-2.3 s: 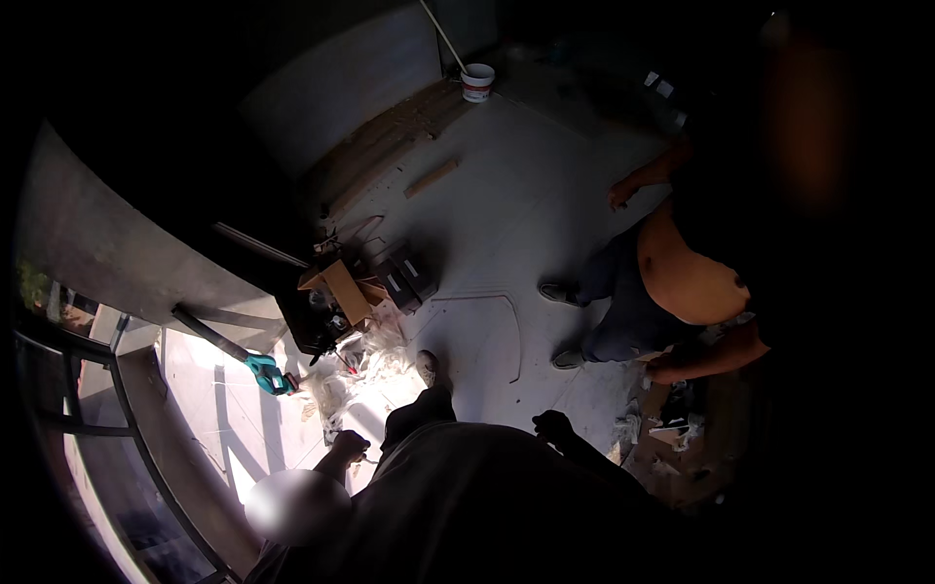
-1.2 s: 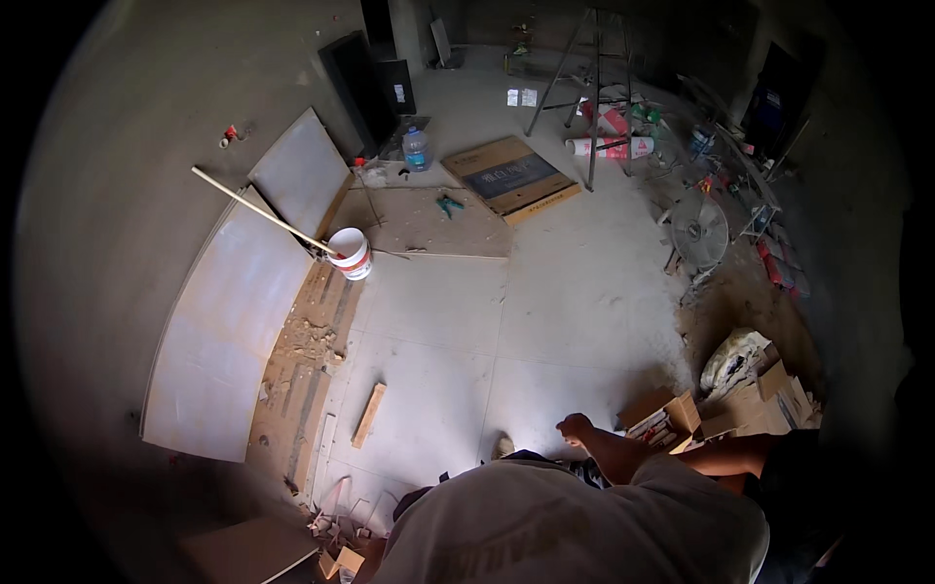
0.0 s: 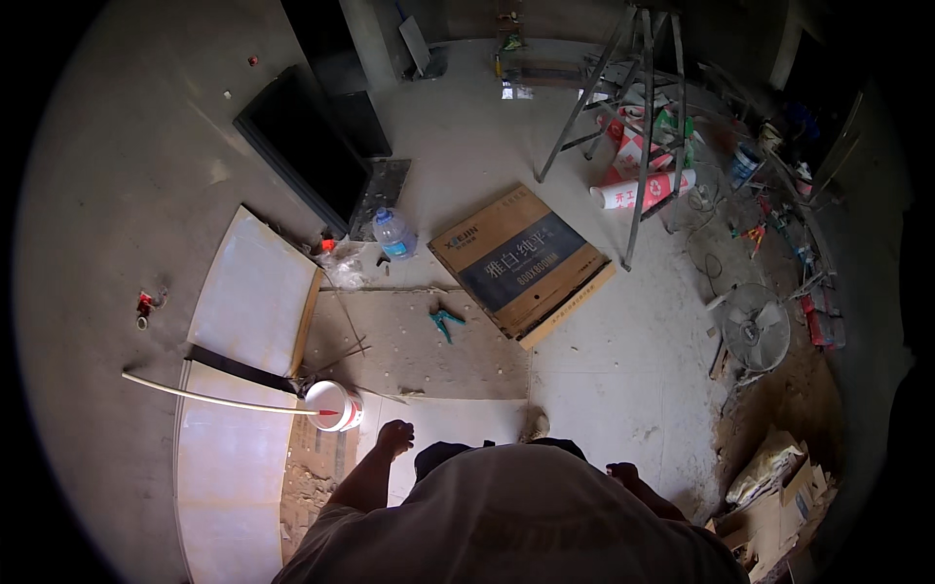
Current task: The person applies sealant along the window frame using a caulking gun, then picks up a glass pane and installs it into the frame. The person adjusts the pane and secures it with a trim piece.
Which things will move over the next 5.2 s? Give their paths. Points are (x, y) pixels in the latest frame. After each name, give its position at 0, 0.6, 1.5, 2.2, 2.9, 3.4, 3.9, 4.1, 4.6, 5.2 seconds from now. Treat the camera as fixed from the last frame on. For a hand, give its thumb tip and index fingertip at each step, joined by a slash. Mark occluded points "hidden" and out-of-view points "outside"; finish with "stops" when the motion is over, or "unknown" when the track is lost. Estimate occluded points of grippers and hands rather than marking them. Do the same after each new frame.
left hand: (409, 426)/(410, 430) (408, 356)/(405, 364) (409, 239)/(408, 241) (412, 164)/(411, 168) (401, 114)/(404, 118) (386, 108)/(387, 109) (360, 85)/(362, 87) (366, 94)/(368, 95) (347, 98)/(350, 99) (315, 93)/(318, 93)
right hand: (606, 466)/(608, 473) (590, 303)/(595, 304) (557, 164)/(560, 162) (547, 136)/(549, 135) (485, 76)/(486, 73) (455, 68)/(454, 67) (423, 60)/(424, 59) (396, 57)/(398, 55) (371, 61)/(374, 60) (340, 64)/(342, 62)

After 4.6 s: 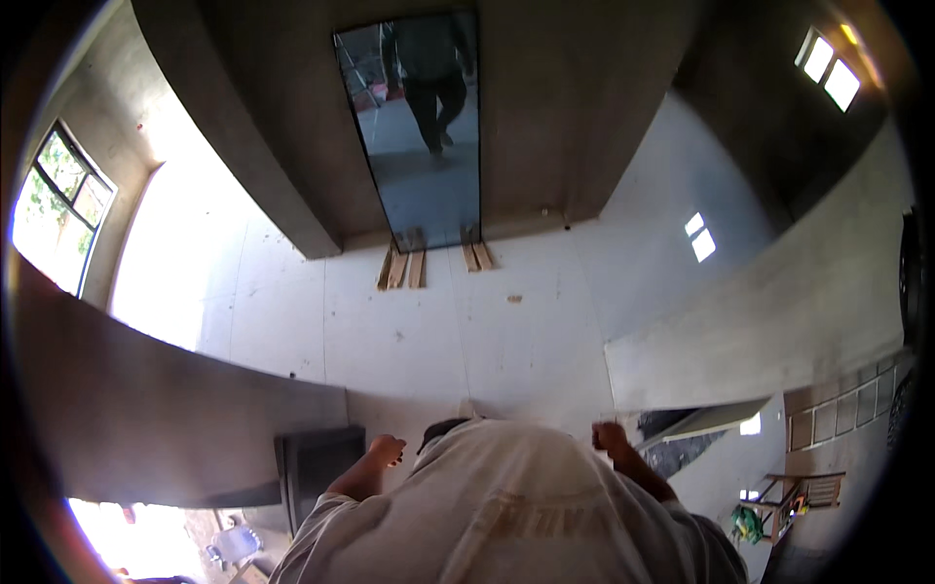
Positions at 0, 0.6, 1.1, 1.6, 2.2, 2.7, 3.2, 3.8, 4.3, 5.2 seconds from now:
black-edged tinted glass pane: (416, 134) (416, 134) (416, 134) (407, 118) (396, 147) (364, 171) (350, 182) (351, 180) (349, 192) (344, 197)
left hand: (401, 449)/(401, 455) (424, 321)/(424, 334) (414, 324)/(412, 334) (396, 182)/(396, 192) (402, 13)/(363, 38) (348, 19)/(333, 36) (322, 22)/(299, 49) (335, 20)/(310, 46) (338, 30)/(308, 56) (323, 39)/(295, 64)
right hand: (591, 427)/(593, 435) (598, 291)/(603, 295) (496, 72)/(500, 81) (468, 36)/(471, 35) (477, 60)/(458, 48) (436, 58)/(409, 27) (431, 51)/(405, 28) (441, 54)/(410, 34) (442, 65)/(413, 32) (440, 79)/(413, 43)

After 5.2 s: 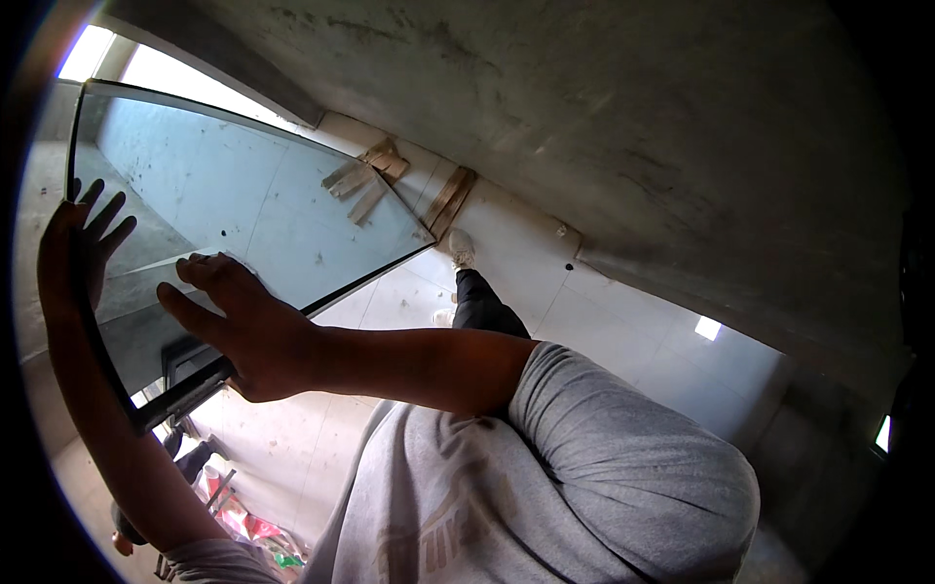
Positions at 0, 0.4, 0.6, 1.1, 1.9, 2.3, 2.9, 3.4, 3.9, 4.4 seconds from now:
black-edged tinted glass pane: (234, 216) (234, 229) (216, 235) (144, 210) (173, 222) (169, 228) (187, 306) (205, 379) (271, 413) (327, 430)
left hand: (75, 202)/(86, 182) (87, 230)/(96, 202) (94, 231)/(101, 214) (108, 251)/(102, 227) (187, 420)/(205, 474) (203, 444)/(224, 495) (266, 495)/(254, 517) (264, 521)/(271, 536) (222, 582)/(241, 565) outside
right hand: (229, 362)/(169, 289) (247, 373)/(191, 318) (265, 388)/(216, 325) (213, 113)/(211, 123) (190, 109)/(192, 134) (189, 112)/(193, 136) (184, 158)/(201, 178) (185, 234)/(219, 242) (214, 383)/(245, 365) (344, 289)/(320, 275)

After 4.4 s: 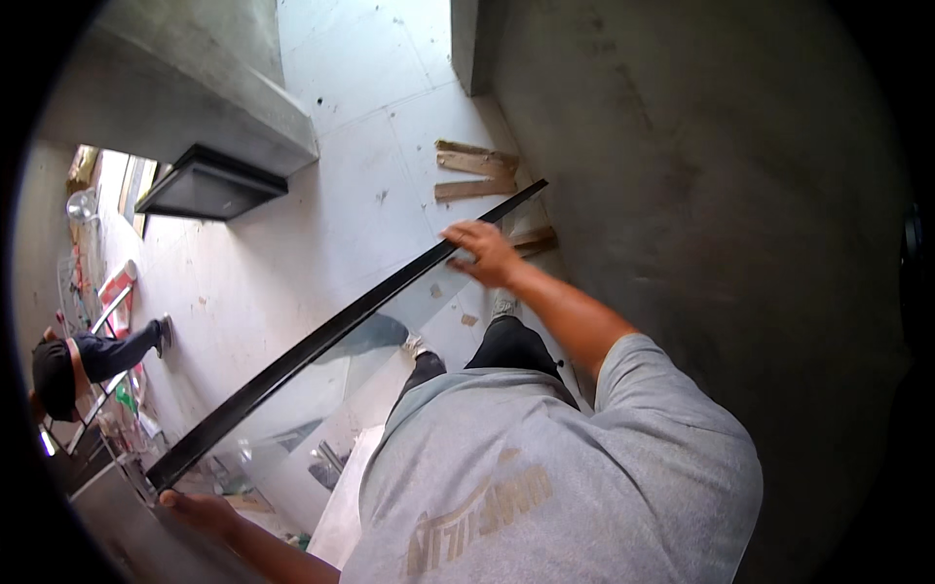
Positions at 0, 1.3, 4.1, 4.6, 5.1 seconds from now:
black-edged tinted glass pane: (358, 372) (252, 397) (422, 283) (331, 324) (285, 378)
left hand: (157, 487)/(159, 471) (134, 417)/(154, 417) (139, 438)/(144, 424) (124, 480)/(125, 470) (187, 506)/(185, 498)
right hand: (450, 265)/(442, 236) (254, 349)/(245, 303) (575, 223)/(565, 225) (569, 209)/(557, 207) (544, 168)/(533, 168)

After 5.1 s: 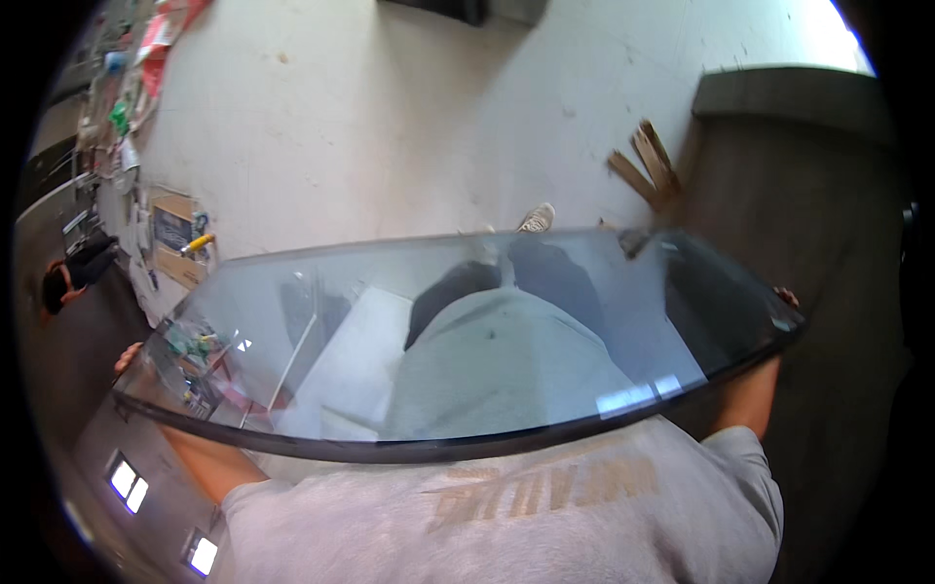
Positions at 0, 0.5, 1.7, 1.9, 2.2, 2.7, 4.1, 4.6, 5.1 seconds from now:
black-edged tinted glass pane: (460, 343) (351, 368) (106, 111) (100, 98) (96, 72) hidden hidden hidden hidden
left hand: (129, 368)/(130, 358) (139, 394)/(143, 376) (62, 164)/(67, 156) (63, 140)/(67, 135) unknown
right hand: (792, 304)/(790, 299) (800, 312)/(792, 290) (604, 68)/(561, 47) outside outside outside unknown

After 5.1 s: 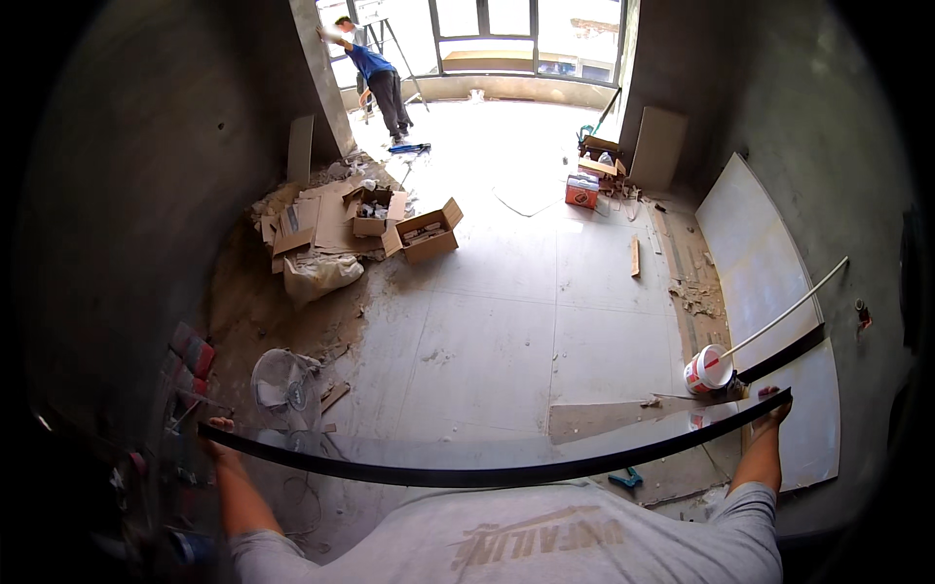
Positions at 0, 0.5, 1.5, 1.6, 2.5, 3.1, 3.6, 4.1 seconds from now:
black-edged tinted glass pane: (497, 461) (470, 283) (504, 126) (502, 114) (504, 84) (492, 65) (491, 52) (482, 46)
left hand: (200, 420)/(215, 422) (242, 280)/(258, 281) (349, 137)/(360, 138) (357, 125)/(366, 126) (388, 93)/(397, 94) (394, 75)/(402, 75) (401, 64)/(407, 64) (404, 62)/(408, 61)
right hand: (788, 385)/(778, 387) (772, 293)/(760, 292) (703, 153)/(695, 154) (695, 140)/(688, 140) (647, 91)/(645, 92) (617, 72)/(614, 73) (590, 53)/(590, 54) (575, 41)/(573, 42)

